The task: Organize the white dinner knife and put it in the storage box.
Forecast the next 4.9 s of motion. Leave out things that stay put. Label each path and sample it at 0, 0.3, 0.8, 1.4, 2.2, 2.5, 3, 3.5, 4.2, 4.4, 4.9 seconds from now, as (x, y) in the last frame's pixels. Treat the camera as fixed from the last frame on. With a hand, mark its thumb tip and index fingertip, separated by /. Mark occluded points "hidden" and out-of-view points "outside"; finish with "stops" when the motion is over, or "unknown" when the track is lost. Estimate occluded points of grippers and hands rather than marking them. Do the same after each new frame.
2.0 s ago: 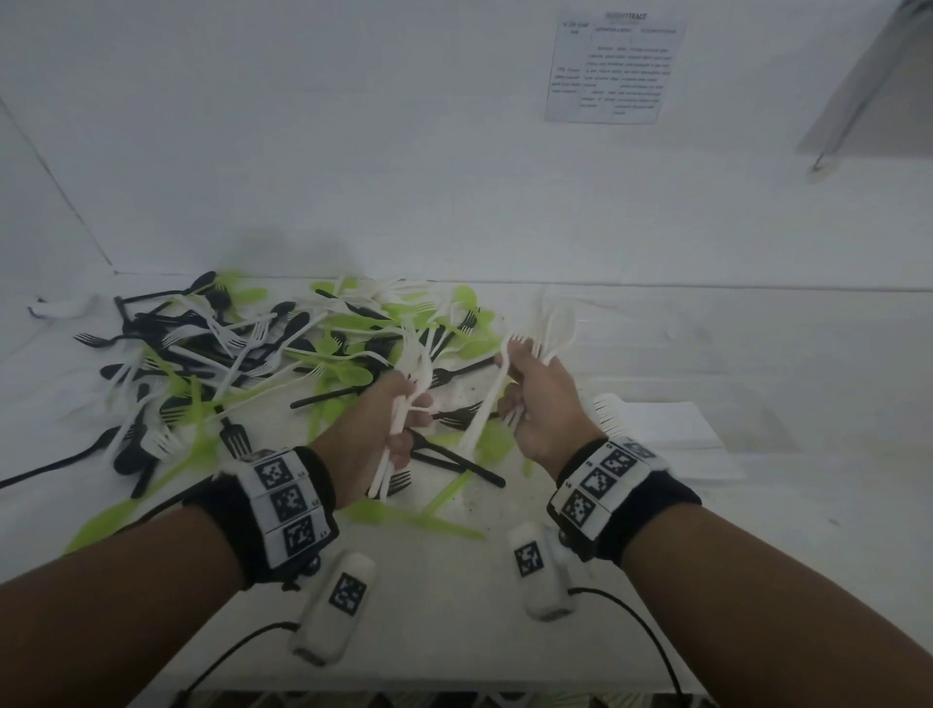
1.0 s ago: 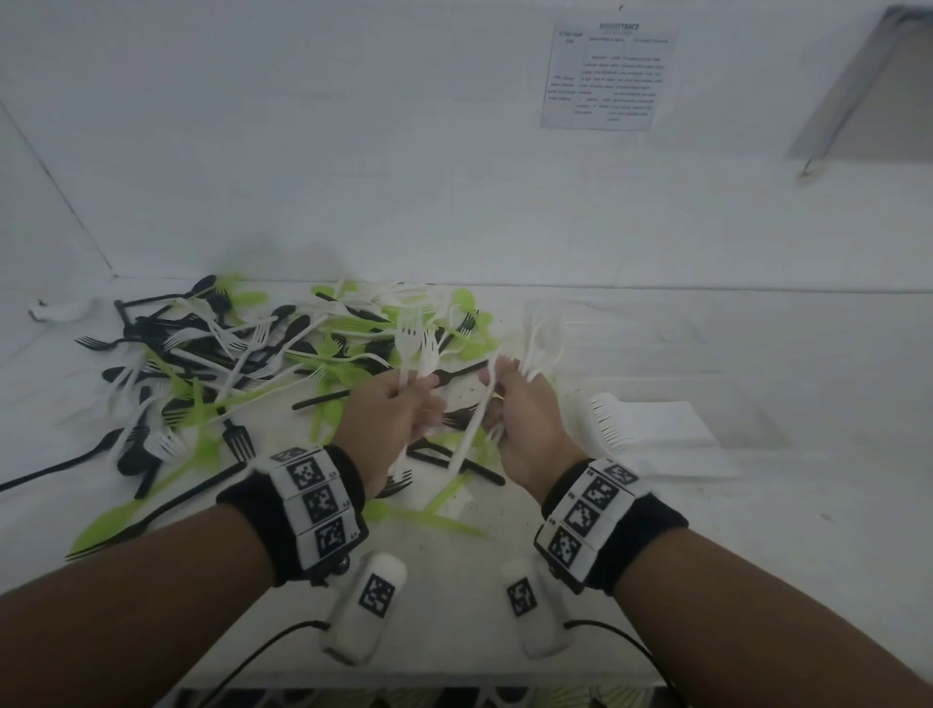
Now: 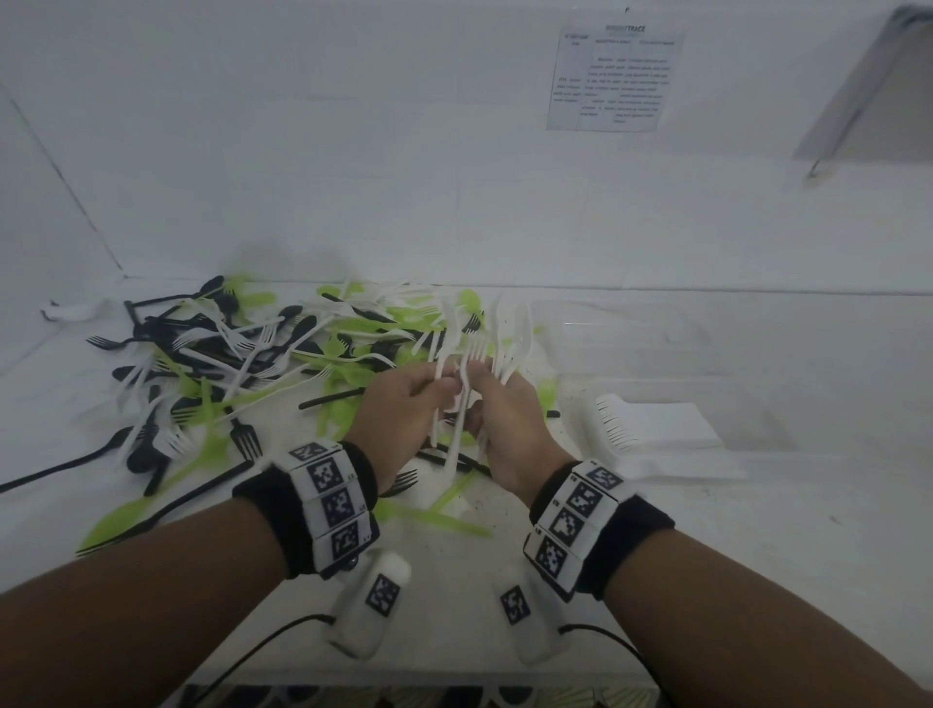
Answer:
bunch of white plastic forks: (478, 374) (505, 375) (489, 374) (412, 377) (406, 374) (446, 366) (431, 387) (450, 374) (439, 379) (438, 381) (448, 383)
left hand: (452, 380)/(468, 375) (451, 400)/(455, 401) (466, 395)/(469, 400) (433, 364)/(433, 349) (410, 329)/(414, 332) (447, 350)/(444, 351) (448, 344)/(441, 353) (460, 363)/(448, 354) (426, 328)/(432, 333) (426, 335)/(432, 340) (449, 349)/(457, 345)
right hand: (474, 363)/(457, 370) (490, 355)/(478, 364) (480, 352)/(472, 366) (494, 357)/(488, 372) (498, 371)/(492, 386) (451, 387)/(436, 401) (484, 385)/(482, 363) (475, 373)/(459, 367) (475, 373)/(460, 342) (461, 384)/(455, 347) (453, 383)/(452, 353)

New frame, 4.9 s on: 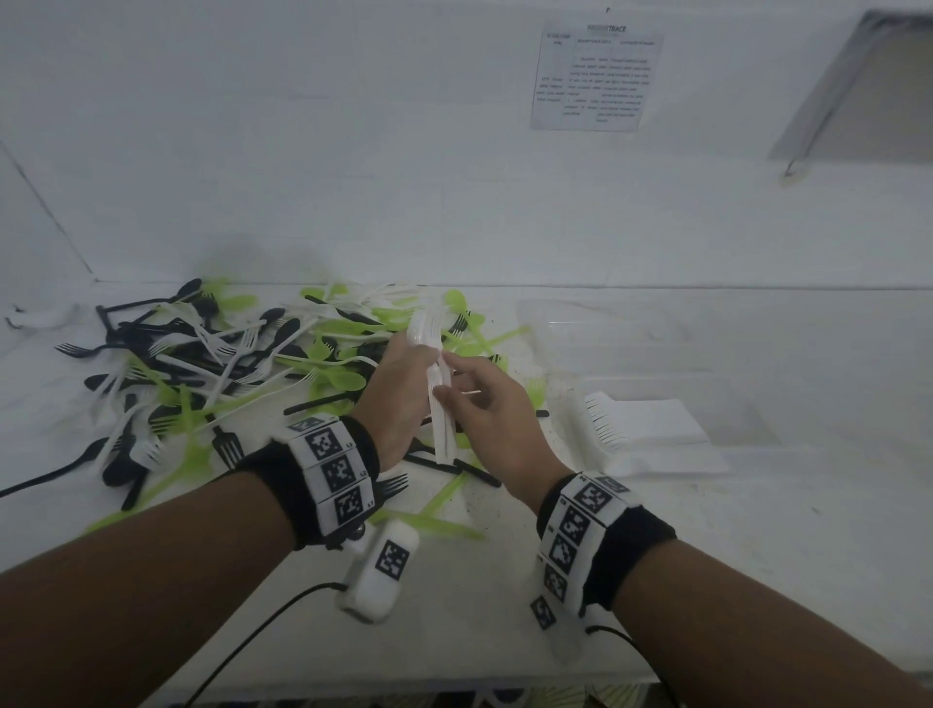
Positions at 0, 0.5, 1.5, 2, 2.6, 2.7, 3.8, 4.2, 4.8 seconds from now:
bunch of white plastic forks: (437, 385) (435, 371) (671, 401) (741, 409) (731, 383) (732, 384) hidden hidden hidden
left hand: (438, 352)/(446, 347) (435, 378)/(416, 329) (647, 403)/(642, 397) (710, 404)/(701, 396) (689, 389)/(703, 395) (689, 385)/(699, 394) (398, 373)/(348, 352) (140, 469)/(106, 464) outside
right hand: (443, 385)/(441, 355) (450, 383)/(431, 373) (724, 413)/(706, 392) (773, 411)/(768, 397) (765, 403)/(770, 401) (758, 401)/(758, 391) (442, 353)/(450, 331) (198, 424)/(245, 392) (138, 423)/(113, 424)

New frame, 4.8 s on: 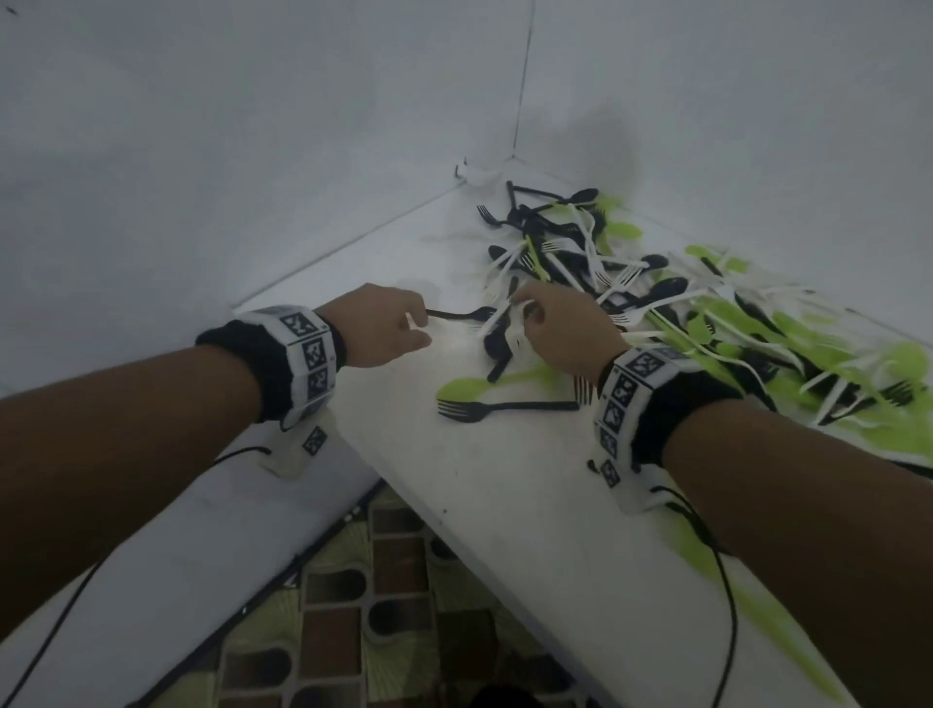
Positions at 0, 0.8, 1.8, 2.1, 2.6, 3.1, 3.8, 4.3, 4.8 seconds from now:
bundle of white plastic forks: hidden hidden (453, 320) (457, 300) (480, 277) (442, 180) (463, 216) (432, 206) (451, 227)
small bunch of white plastic forks: hidden hidden (517, 271) (525, 280) (535, 282) (516, 263) (565, 158) (496, 264) (532, 138)
left hand: (431, 333)/(422, 326) (463, 263)/(493, 268) (439, 327)/(440, 316) (436, 316)/(425, 301) (466, 276)/(482, 266) (433, 198)/(418, 206) (455, 229)/(436, 230) (427, 216)/(416, 223) (437, 236)/(437, 229)
right hand: (534, 317)/(513, 305) (527, 287)/(545, 282) (499, 288)/(530, 301) (516, 308)/(531, 313) (524, 307)/(533, 318) (515, 290)/(524, 296) (552, 163)/(544, 180) (485, 281)/(503, 285) (519, 152)/(507, 168)

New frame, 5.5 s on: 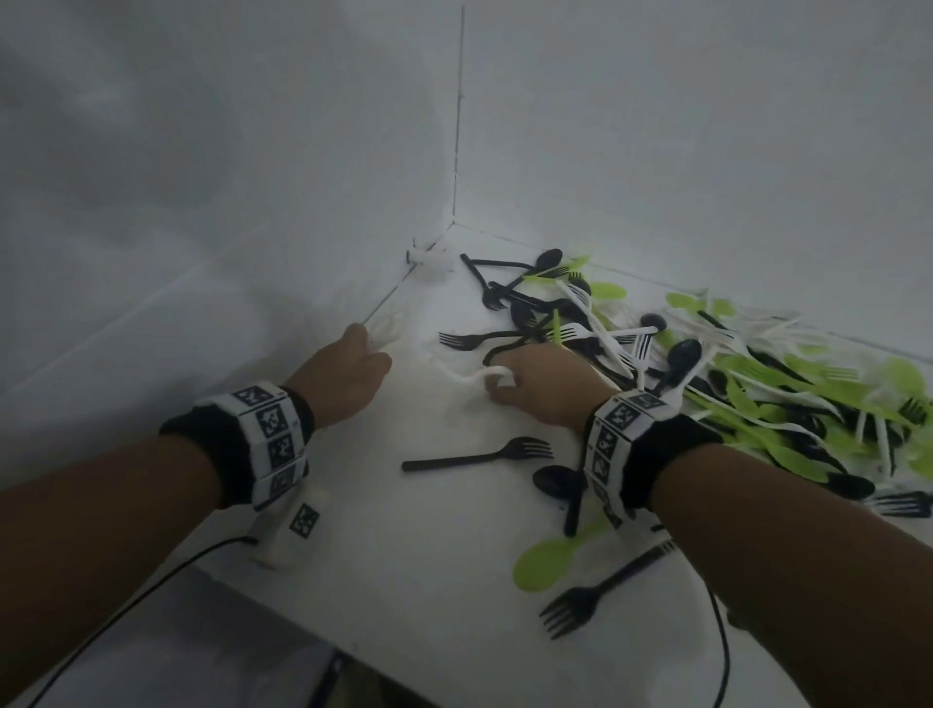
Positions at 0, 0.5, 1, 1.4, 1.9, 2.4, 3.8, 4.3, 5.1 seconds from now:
bundle of white plastic forks: (379, 333) (478, 352) (622, 374) (634, 361) (610, 321) (813, 439) outside outside outside
small bunch of white plastic forks: (481, 375) (644, 289) (743, 367) (816, 371) (809, 393) (925, 480) outside outside outside
left hand: (383, 356)/(370, 360) (481, 364)/(462, 377) (609, 372)/(604, 362) (603, 352)/(609, 337) (582, 335)/(557, 332) (842, 489)/(828, 512) outside outside outside
right hand: (493, 383)/(501, 390) (635, 305)/(640, 303) (733, 395)/(732, 394) (796, 393)/(789, 400) (790, 398)/(789, 405) (910, 458)/(886, 469) outside outside outside

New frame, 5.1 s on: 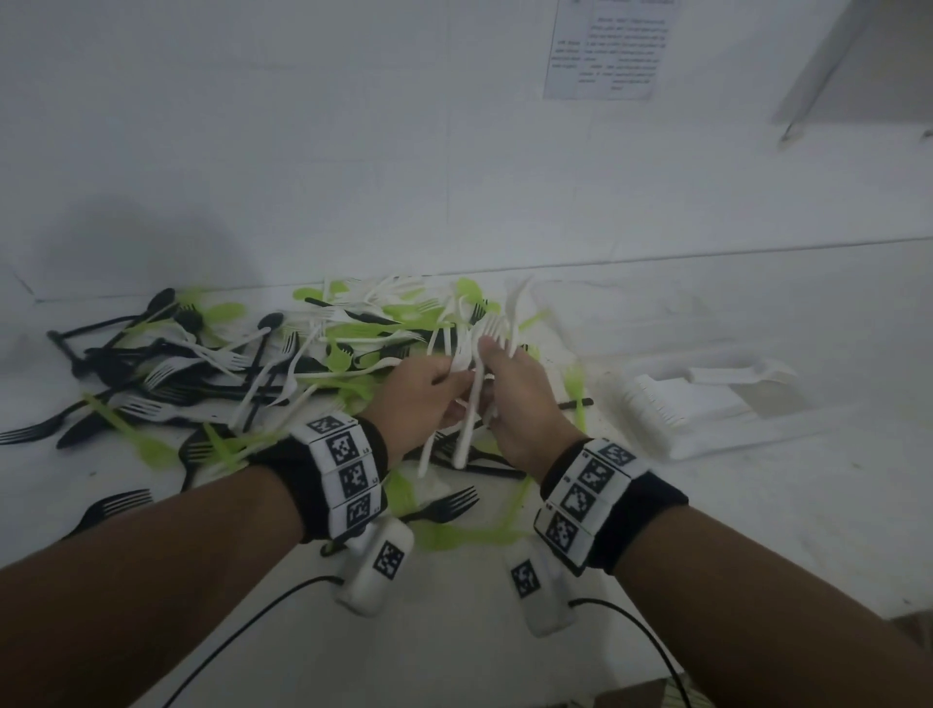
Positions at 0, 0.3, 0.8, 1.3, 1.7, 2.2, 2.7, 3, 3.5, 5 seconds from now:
bundle of white plastic forks: (472, 377) (488, 374) (459, 355) (423, 367) (425, 352) (414, 352) (422, 342) (416, 333) (475, 362) (801, 361)
left hand: (472, 368)/(480, 395) (427, 328)/(443, 356) (457, 341)/(468, 343) (430, 353)/(434, 341) (431, 333)/(420, 325) (420, 305)/(410, 316) (431, 349)/(426, 296) (424, 362)/(412, 299) (441, 372)/(469, 345) (748, 384)/(742, 379)
right hand: (482, 344)/(467, 357) (502, 331)/(489, 345) (458, 320)/(437, 336) (459, 324)/(445, 345) (439, 348)/(420, 382) (453, 353)/(427, 320) (435, 355)/(430, 320) (455, 360)/(434, 336) (505, 366)/(502, 353) (801, 370)/(805, 366)

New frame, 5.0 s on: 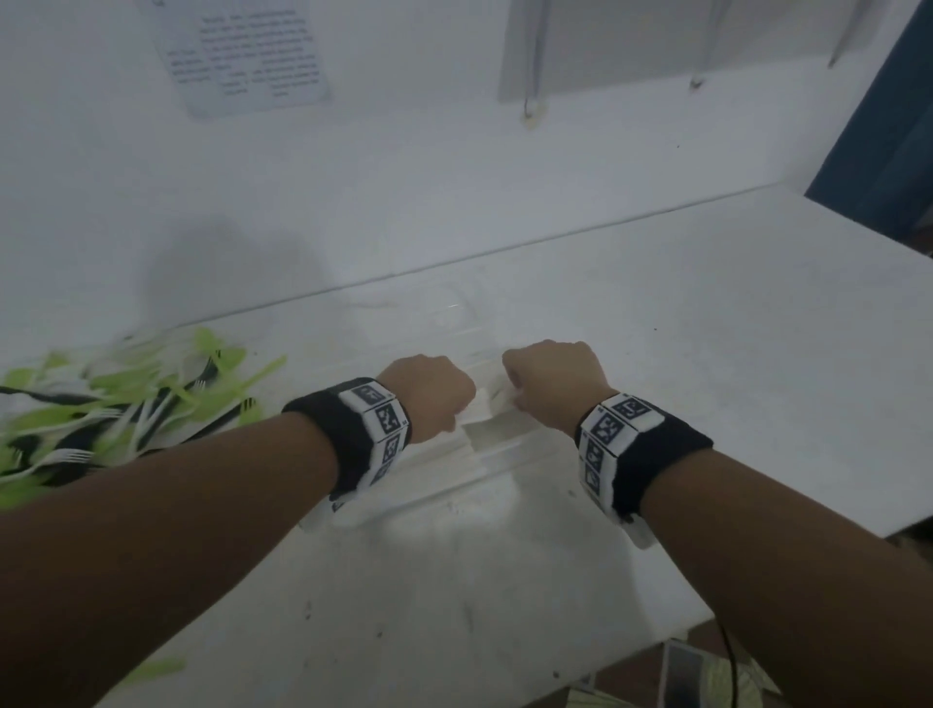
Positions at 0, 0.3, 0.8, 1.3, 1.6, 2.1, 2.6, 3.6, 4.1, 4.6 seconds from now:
bundle of white plastic forks: (488, 385) (486, 384) hidden hidden hidden hidden hidden (379, 417) stops
handful of white plastic forks: hidden hidden hidden hidden hidden (40, 461) outside (58, 468) outside (45, 476)
white plastic fork: hidden hidden hidden hidden hidden (129, 439) (59, 401) (145, 372) (112, 398) (172, 357)
left hand: (453, 415)/(450, 410) (449, 408)/(443, 412) (281, 363)/(271, 347) outside outside (22, 473)/(34, 460) outside (26, 468)/(39, 456) outside (6, 468)/(34, 459)
right hand: (529, 384)/(527, 380) (526, 389)/(526, 380) (342, 350)/(357, 336) outside/(89, 420) (26, 490)/(76, 453) (130, 413)/(122, 409) (58, 389)/(60, 395) (149, 384)/(169, 391) (141, 420)/(145, 419) (175, 378)/(203, 346)

